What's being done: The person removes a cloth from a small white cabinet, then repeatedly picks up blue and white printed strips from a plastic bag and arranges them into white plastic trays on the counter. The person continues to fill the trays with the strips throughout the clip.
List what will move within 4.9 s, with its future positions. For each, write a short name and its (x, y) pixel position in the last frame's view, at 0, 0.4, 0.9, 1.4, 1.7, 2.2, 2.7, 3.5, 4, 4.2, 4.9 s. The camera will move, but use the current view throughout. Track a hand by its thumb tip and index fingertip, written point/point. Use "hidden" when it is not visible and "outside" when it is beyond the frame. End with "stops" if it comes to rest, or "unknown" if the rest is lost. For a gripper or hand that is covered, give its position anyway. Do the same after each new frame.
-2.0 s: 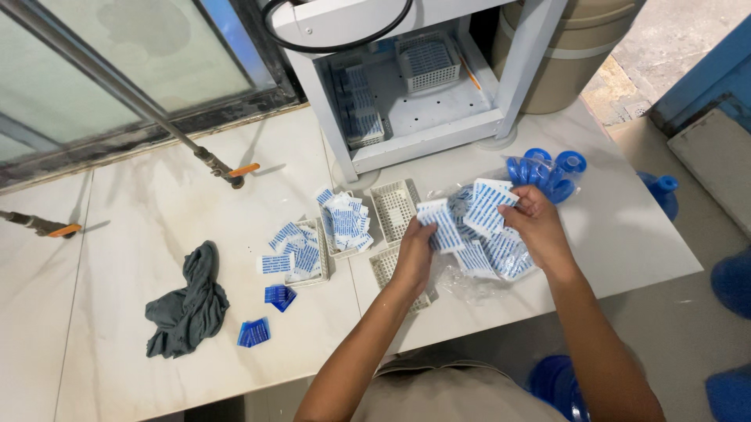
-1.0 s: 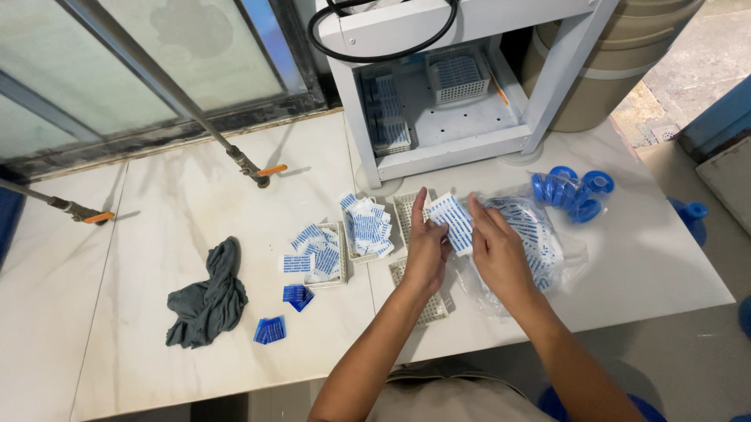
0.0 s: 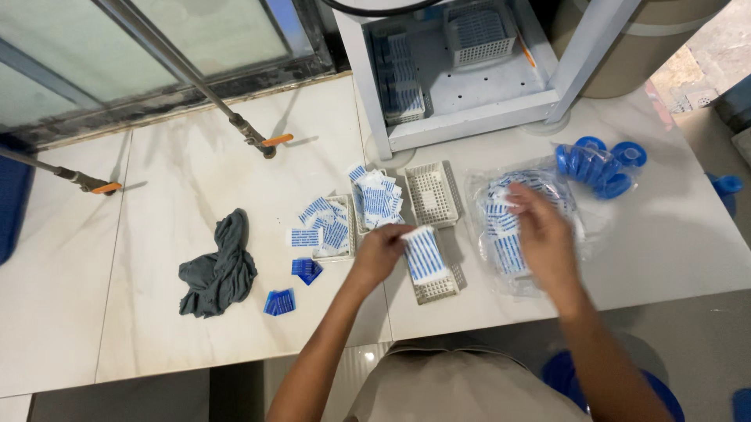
stack of blue and white printed strips: (424, 254) (436, 274) (433, 277) (426, 281) (426, 281) (426, 281) (426, 281) (426, 281) hidden hidden hidden
stack of blue and white printed strips: hidden hidden hidden (527, 227) (525, 214) (487, 200) (467, 212) (444, 217) (424, 270) (426, 272) (430, 275)
left hand: (405, 243)/(414, 229) (415, 270)/(422, 251) (413, 267)/(413, 259) (502, 232)/(512, 209) (508, 205)/(508, 191) (476, 201)/(467, 171) (452, 210)/(452, 178) (430, 210)/(435, 190) (409, 256)/(419, 245) (409, 264)/(418, 250) (409, 268)/(419, 251)
right hand: (520, 215)/(514, 189) (519, 240)/(526, 214) (524, 242)/(525, 224) (542, 221)/(539, 210) (542, 204)/(532, 199) (510, 217)/(511, 192) (500, 218)/(484, 195) (465, 230)/(463, 204) (530, 229)/(524, 210) (522, 243)/(528, 209) (521, 259)/(521, 228)

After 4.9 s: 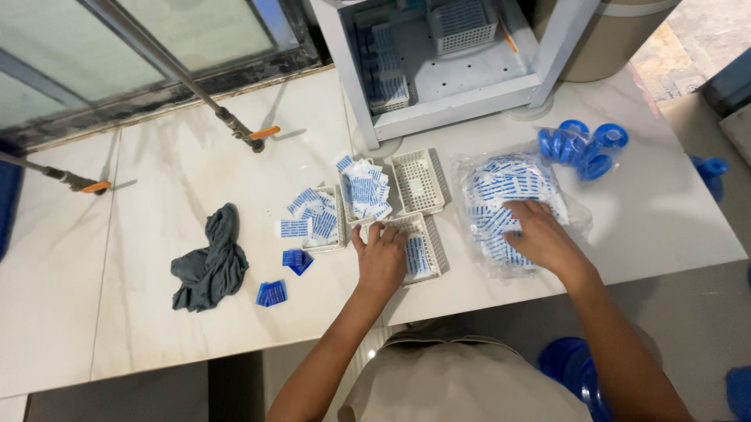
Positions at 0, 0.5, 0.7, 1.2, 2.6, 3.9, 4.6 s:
stack of blue and white printed strips: hidden hidden (533, 192) (511, 175) (514, 198) (411, 255) (428, 255)
bunch of blue and white printed strips: hidden hidden hidden hidden hidden (505, 219) (541, 181)
left hand: (396, 250)/(405, 234) (498, 195)/(504, 173) (507, 184)/(487, 161) (485, 182)/(482, 171) (492, 188)/(495, 162) (395, 245)/(401, 235) (489, 197)/(491, 172)
right hand: (505, 236)/(504, 206) (520, 227)/(518, 217) (546, 186)/(548, 177) (522, 177)/(524, 171) (530, 161)/(512, 174) (511, 238)/(525, 204) (542, 190)/(546, 169)

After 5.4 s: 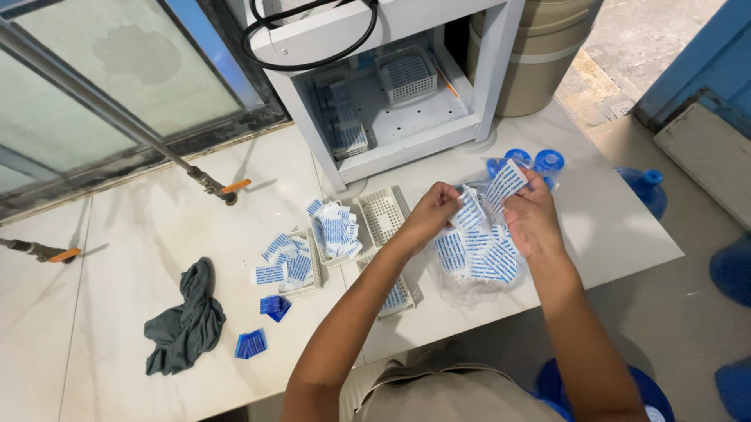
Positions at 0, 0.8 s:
bunch of blue and white printed strips: (506, 185) (488, 188)
bunch of blue and white printed strips: (467, 210) (444, 198)
left hand: (461, 204)/(458, 201) (436, 196)/(439, 187)

